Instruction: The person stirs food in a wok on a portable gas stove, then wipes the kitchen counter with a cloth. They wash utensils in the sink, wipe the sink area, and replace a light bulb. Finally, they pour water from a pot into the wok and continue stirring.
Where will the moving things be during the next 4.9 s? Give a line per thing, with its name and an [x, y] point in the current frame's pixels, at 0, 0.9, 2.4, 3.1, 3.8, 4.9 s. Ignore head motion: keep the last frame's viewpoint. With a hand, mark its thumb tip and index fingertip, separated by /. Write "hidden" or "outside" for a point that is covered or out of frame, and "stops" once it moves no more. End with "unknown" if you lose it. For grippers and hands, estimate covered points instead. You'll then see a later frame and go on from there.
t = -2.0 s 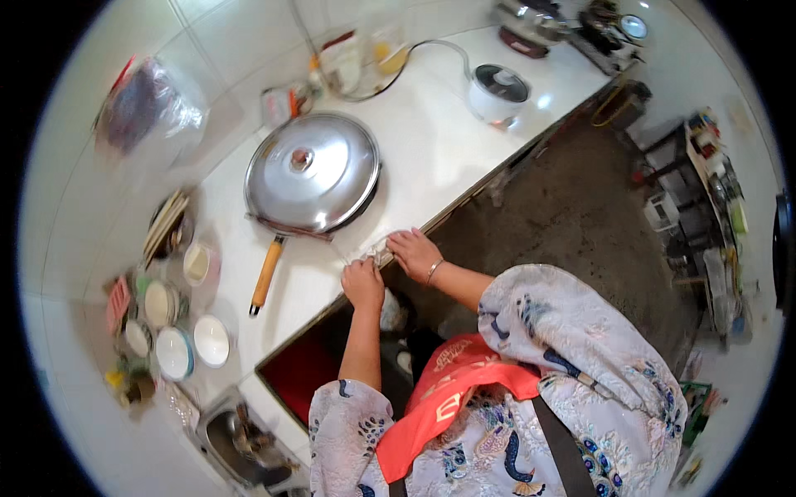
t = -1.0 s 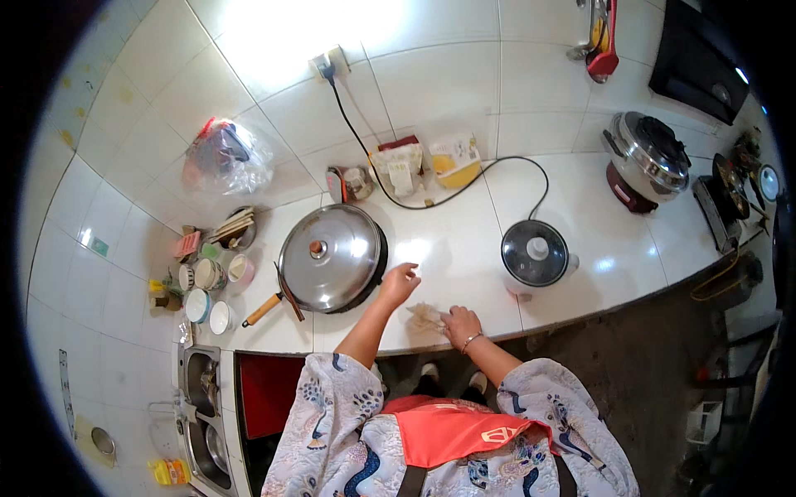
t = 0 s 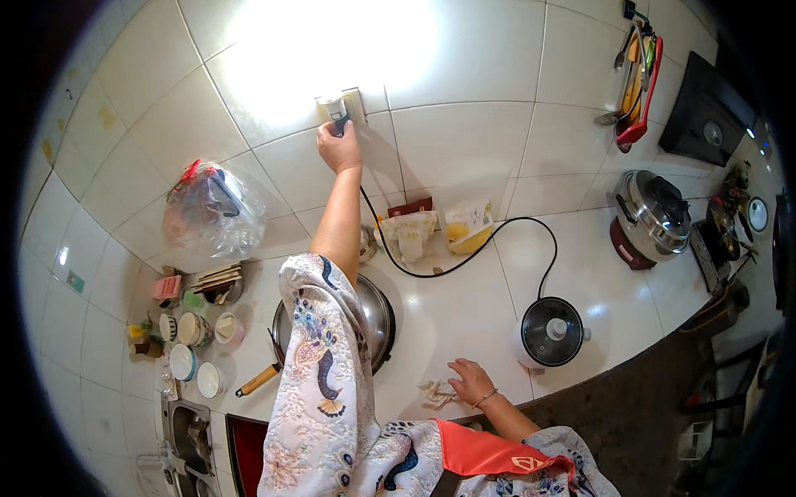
black power cord: [448, 271] [468, 260] [498, 235] [471, 258] stops
white light bulb with plug-in socket: [321, 81] [301, 202] hidden [378, 276] [387, 270] [417, 288]
left hand: [349, 121]/[335, 126] [366, 190]/[354, 193] [457, 371]/[450, 365] [364, 273]/[364, 270] [373, 263]/[372, 260] [408, 288]/[407, 288]
right hand: [451, 383]/[450, 365] [457, 391]/[453, 378] [474, 382]/[469, 366] [460, 381]/[460, 365] [451, 381]/[452, 366] [426, 304]/[428, 292]

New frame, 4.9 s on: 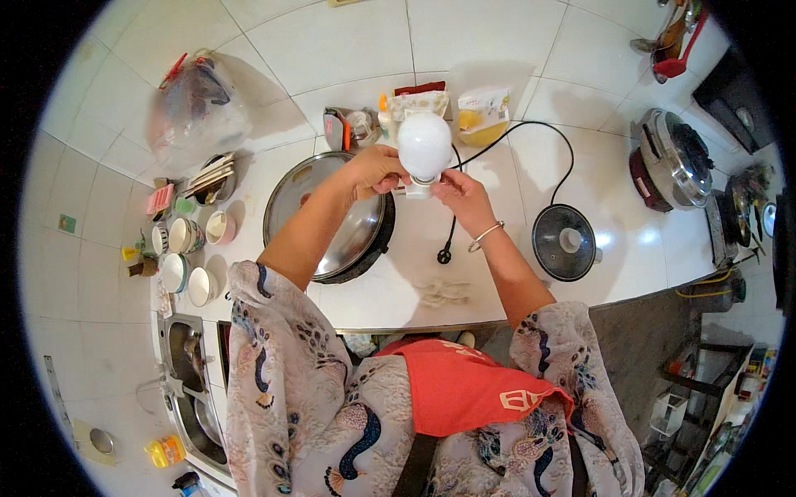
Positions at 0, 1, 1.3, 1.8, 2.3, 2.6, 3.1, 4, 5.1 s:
white light bulb with plug-in socket: [423, 150] [416, 146] [378, 39] outside outside outside outside outside hidden
left hand: [411, 168]/[410, 169] [392, 143]/[368, 100] [371, 115]/[331, 81] [392, 217]/[385, 202] [407, 252]/[409, 238] [410, 255]/[413, 243] [405, 251]/[410, 240] [403, 256]/[407, 245] [444, 311]/[441, 301]
right hand: [430, 188]/[433, 176] [423, 157]/[432, 158] [413, 110]/[420, 101] outside outside outside outside [353, 1]/outside [459, 308]/[456, 303]

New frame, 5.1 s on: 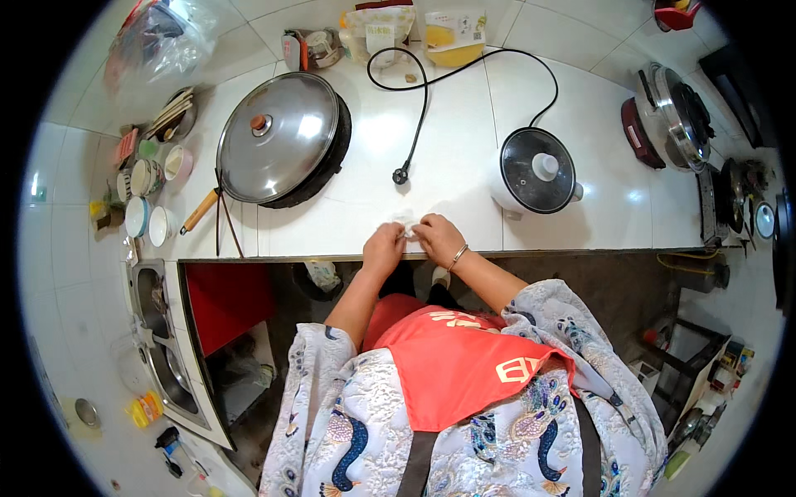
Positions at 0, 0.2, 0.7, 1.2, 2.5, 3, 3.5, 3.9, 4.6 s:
crumpled white cloth: [407, 227] [423, 245] [445, 191] [425, 120] [578, 218] [591, 228] stops
black power cord: [454, 72] [454, 72] [454, 70] [444, 73] [492, 79] stops
small white electric pot: [532, 176] [532, 176] [532, 176] [532, 176] [532, 176] [520, 173] [521, 171] [517, 174] [514, 170]
glass lid with grey knob: [539, 169] [539, 169] [539, 169] [539, 169] [539, 169] [530, 170] [528, 165] [544, 139] [512, 136]
left hand: [404, 239]/[402, 229] [414, 244]/[412, 236] [407, 185]/[394, 169] [360, 188]/[350, 171] [447, 237]/[424, 217] [537, 178]/[527, 152] [539, 168]/[531, 157] [541, 131]/[523, 116] [490, 135]/[490, 139]
right hand: [421, 237]/[418, 232] [436, 234]/[435, 232] [439, 226]/[443, 200] [401, 145]/[406, 129] [574, 207]/[577, 191] [551, 209]/[555, 193] stops

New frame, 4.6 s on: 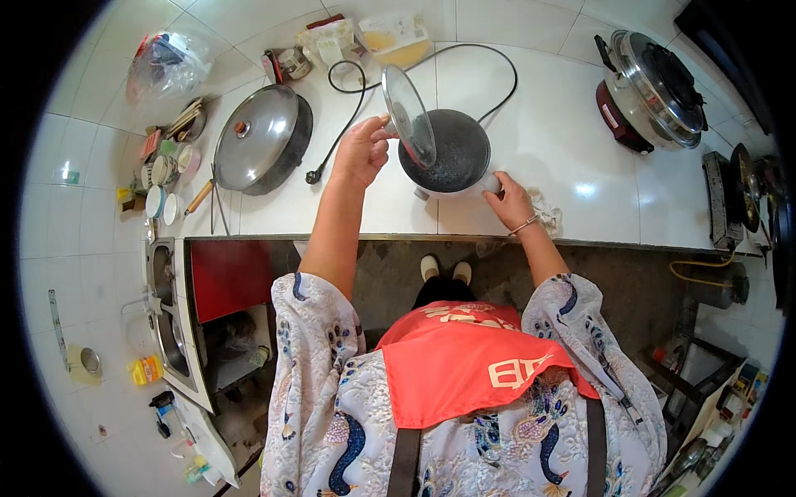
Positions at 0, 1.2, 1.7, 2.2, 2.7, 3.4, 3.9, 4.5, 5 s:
crumpled white cloth: [545, 216] [545, 216] [545, 216] [545, 216] [545, 216] [534, 210] [559, 194] stops
black power cord: [410, 66] [410, 66] [410, 66] [403, 73] [394, 82] [404, 71] stops
small white electric pot: [445, 154] [446, 153] [433, 159] [425, 162] [431, 161] [427, 170] [526, 189] [684, 229] [741, 238]
glass lid with grey knob: [408, 117] [346, 207] stops
left hand: [380, 118]/[385, 122] [350, 210]/[330, 204] [484, 206]/[468, 201] [471, 199]/[464, 199] [470, 188]/[468, 197] [460, 209]/[455, 215] [532, 243]/[523, 241] [674, 266]/[669, 264] [736, 260]/[732, 256]
right hand: [485, 193]/[493, 177] [495, 191]/[497, 174] [505, 157]/[500, 155] [469, 141]/[462, 136] [474, 149]/[475, 147] [540, 224]/[527, 209] [573, 224]/[574, 200] [721, 274]/[728, 261] [757, 241]/[765, 231]

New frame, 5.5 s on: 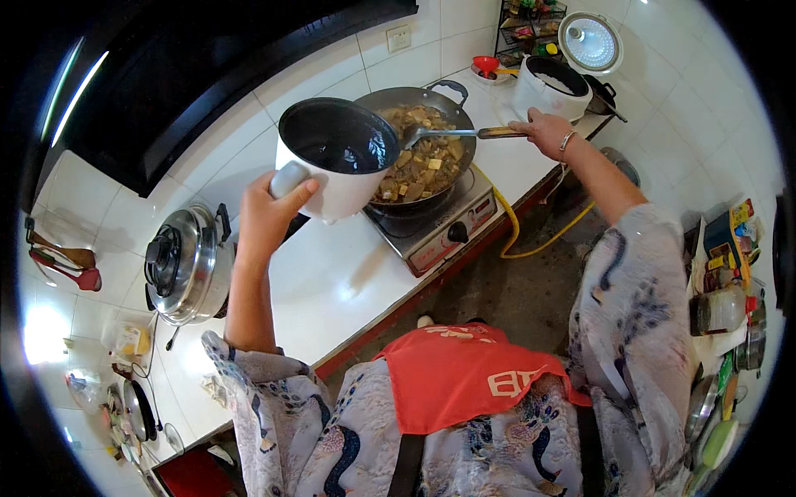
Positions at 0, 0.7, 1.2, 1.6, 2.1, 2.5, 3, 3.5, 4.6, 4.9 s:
small white electric pot: [337, 155] [333, 138] [328, 142] [316, 147] [312, 171] [311, 170] [311, 181] [322, 151] [357, 88] [351, 97]
metal spatula with wooden handle: [470, 133] [484, 93] [454, 86] [455, 112] [453, 125] [444, 95] [475, 84] [462, 162] [499, 131] [488, 126]
left hand: [316, 184]/[300, 190] [342, 147]/[313, 154] [329, 152]/[313, 168] [322, 176]/[313, 191] [318, 214]/[309, 224] [317, 214]/[311, 228] [322, 223]/[314, 236] [332, 195]/[314, 208] [363, 139]/[364, 131] [360, 153]/[355, 144]
right hand: [535, 140]/[517, 127] [548, 97]/[535, 87] [506, 86]/[503, 84] [491, 90]/[500, 95] [505, 118]/[498, 124] [504, 80]/[493, 74] [512, 58]/[521, 57] [500, 167]/[506, 176] [543, 142]/[540, 144] [540, 133]/[531, 131]

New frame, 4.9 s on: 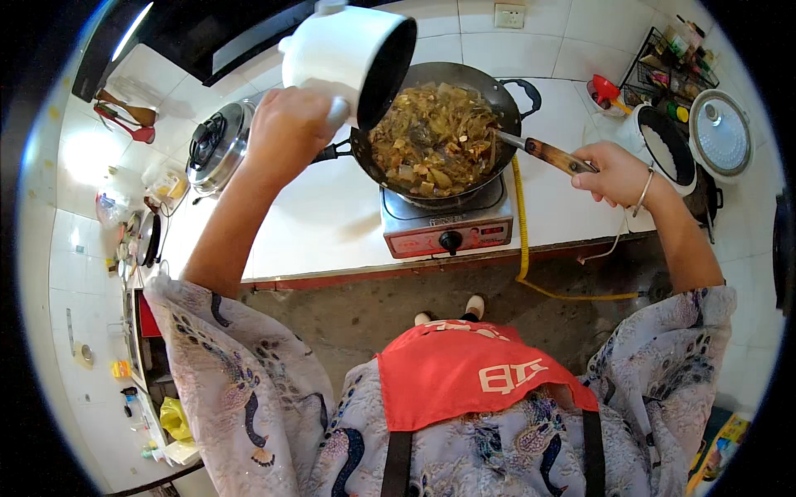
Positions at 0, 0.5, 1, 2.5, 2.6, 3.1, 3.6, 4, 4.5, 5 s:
small white electric pot: [348, 62] [213, 169] [254, 229] stops
metal spatula with wooden handle: [527, 145] [458, 97] [449, 59] [511, 79] [515, 79] [469, 123] [529, 93] [511, 176] [466, 150] [487, 166]
left hand: [329, 120]/[323, 110] [212, 212]/[216, 209] [249, 267]/[252, 271] [300, 167]/[288, 149] [309, 164]/[297, 141] [309, 171]/[306, 152] [315, 166]/[309, 148] stops
right hand: [580, 184]/[575, 176] [560, 71]/[546, 60] [479, 26]/[477, 23] [592, 90]/[565, 76] [585, 91]/[564, 82] [545, 126]/[512, 111] [596, 93]/[573, 83] [565, 189]/[556, 191] [478, 193]/[480, 172] [508, 222]/[512, 191]

